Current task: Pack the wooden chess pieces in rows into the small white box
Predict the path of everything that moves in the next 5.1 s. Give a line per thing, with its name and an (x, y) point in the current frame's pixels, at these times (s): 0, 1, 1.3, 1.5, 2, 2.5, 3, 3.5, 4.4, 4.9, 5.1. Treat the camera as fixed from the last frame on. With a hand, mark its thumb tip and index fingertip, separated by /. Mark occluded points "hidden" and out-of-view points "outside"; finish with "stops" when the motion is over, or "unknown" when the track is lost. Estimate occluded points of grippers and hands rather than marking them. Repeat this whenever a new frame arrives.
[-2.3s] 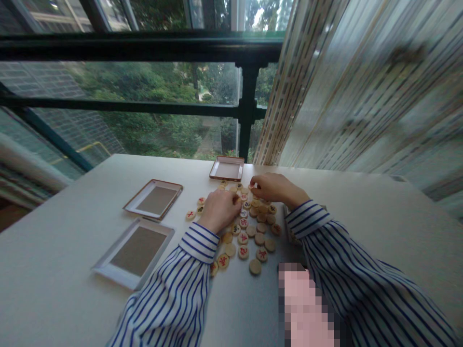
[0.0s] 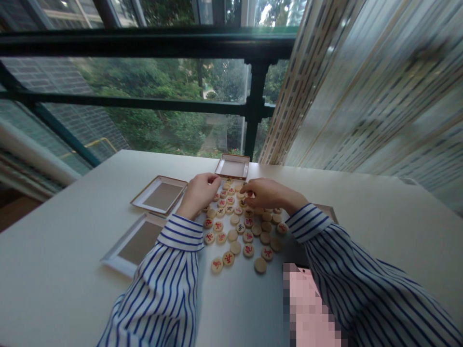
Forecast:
round wooden chess piece: hidden hidden hidden (244, 181) (242, 179) (242, 179) (246, 174) (266, 183) (314, 183) (309, 191) (307, 192)
left hand: (220, 179)/(221, 181) (229, 183)/(230, 184) (231, 185)/(232, 184) (235, 185)/(236, 181) (243, 186)/(243, 176) (244, 184)/(243, 177) (249, 179)/(247, 172) (271, 190)/(264, 177) (326, 189)/(308, 181) (311, 190)/(299, 191) (306, 189)/(299, 193)
right hand: (248, 200)/(244, 199) (254, 192)/(250, 192) (252, 190)/(249, 189) (249, 181)/(245, 181) (245, 178)/(240, 180) (245, 176)/(243, 179) (251, 175)/(243, 175) (282, 185)/(269, 176) (324, 185)/(311, 182) (313, 197)/(301, 188) (311, 198)/(300, 189)

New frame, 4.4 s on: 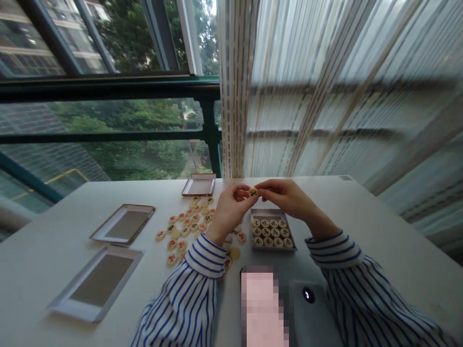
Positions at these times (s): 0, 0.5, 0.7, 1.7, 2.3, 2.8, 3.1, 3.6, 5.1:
round wooden chess piece: (253, 192) (255, 199) (255, 200) (250, 200) (252, 202) (259, 211) (258, 213) (256, 214) (253, 214)
left hand: (261, 196)/(251, 191) (256, 198)/(250, 200) (254, 197)/(250, 201) (249, 198)/(251, 200) (247, 202)/(250, 204) (248, 213)/(248, 212) (250, 215)/(249, 213) (250, 217)/(250, 214) (249, 220)/(251, 216)
right hand: (258, 193)/(253, 191) (258, 204)/(250, 197) (256, 205)/(250, 198) (252, 204)/(248, 197) (255, 206)/(251, 200) (257, 215)/(260, 213) (259, 216)/(260, 215) (261, 216)/(262, 214) (261, 215)/(262, 218)

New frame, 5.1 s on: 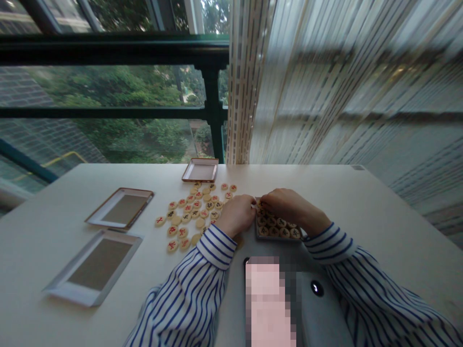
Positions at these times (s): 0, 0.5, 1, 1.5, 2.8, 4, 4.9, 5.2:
round wooden chess piece: hidden hidden hidden (239, 199) (239, 194) (261, 195) (268, 196) (268, 196)
left hand: (253, 208)/(256, 205) (254, 208)/(256, 206) (253, 208)/(256, 205) (236, 189)/(236, 185) (227, 185)/(226, 182) (259, 191)/(259, 191) (265, 196)/(267, 195) (267, 197)/(267, 196)
right hand: (267, 204)/(267, 206) (265, 204)/(262, 207) (266, 204)/(263, 207) (261, 196)/(262, 194) (241, 198)/(242, 195) (264, 201)/(258, 192) (271, 201)/(266, 194) (270, 201)/(265, 194)

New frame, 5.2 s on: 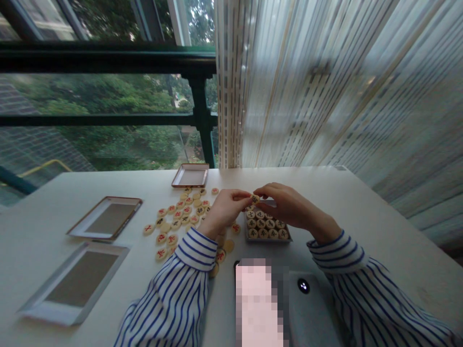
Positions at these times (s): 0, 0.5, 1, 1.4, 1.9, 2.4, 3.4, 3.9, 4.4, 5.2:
round wooden chess piece: (255, 199) (256, 200) (261, 200) (261, 205) (260, 206) stops
left hand: (255, 199)/(255, 199) (254, 200)/(255, 201) (247, 201)/(247, 199) (246, 201)/(247, 202) (246, 204)/(247, 203) stops
right hand: (258, 204)/(253, 197) (257, 205)/(254, 200) (262, 203)/(261, 201) (262, 207)/(265, 207) stops

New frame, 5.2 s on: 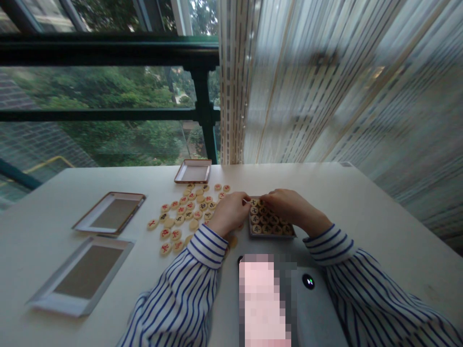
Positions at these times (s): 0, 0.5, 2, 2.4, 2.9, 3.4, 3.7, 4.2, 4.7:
left hand: (251, 203)/(251, 201) (252, 203)/(250, 201) (252, 203)/(251, 201) (250, 201)/(250, 200) (244, 190)/(245, 188) (230, 178)/(230, 175) (223, 172)/(222, 169) (182, 184)/(182, 181) (159, 199)/(163, 197)
right hand: (268, 203)/(265, 204) (268, 204)/(265, 204) (267, 203)/(262, 203) (272, 197)/(266, 196) (278, 189)/(271, 187) (266, 195)/(258, 191) (265, 193)/(255, 190) (263, 192)/(254, 189) (260, 194)/(254, 191)

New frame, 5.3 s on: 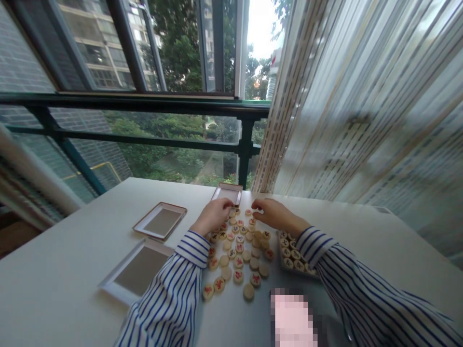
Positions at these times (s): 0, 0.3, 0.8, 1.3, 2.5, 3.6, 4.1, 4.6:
round wooden chess piece: hidden hidden (235, 208) (236, 207) (266, 218) (296, 228) (300, 231) (299, 232)
left hand: (231, 207)/(234, 207) (228, 208)/(234, 207) (229, 209)/(234, 207) (226, 209)/(231, 206) (263, 215)/(265, 216) (295, 223)/(293, 222) (299, 228)/(297, 226) (300, 229)/(298, 225)
right hand: (254, 213)/(253, 209) (245, 213)/(243, 208) (240, 212)/(239, 208) (239, 211)/(239, 209) (267, 222)/(268, 218) (299, 235)/(297, 226) (301, 238)/(300, 230) (301, 241)/(299, 231)

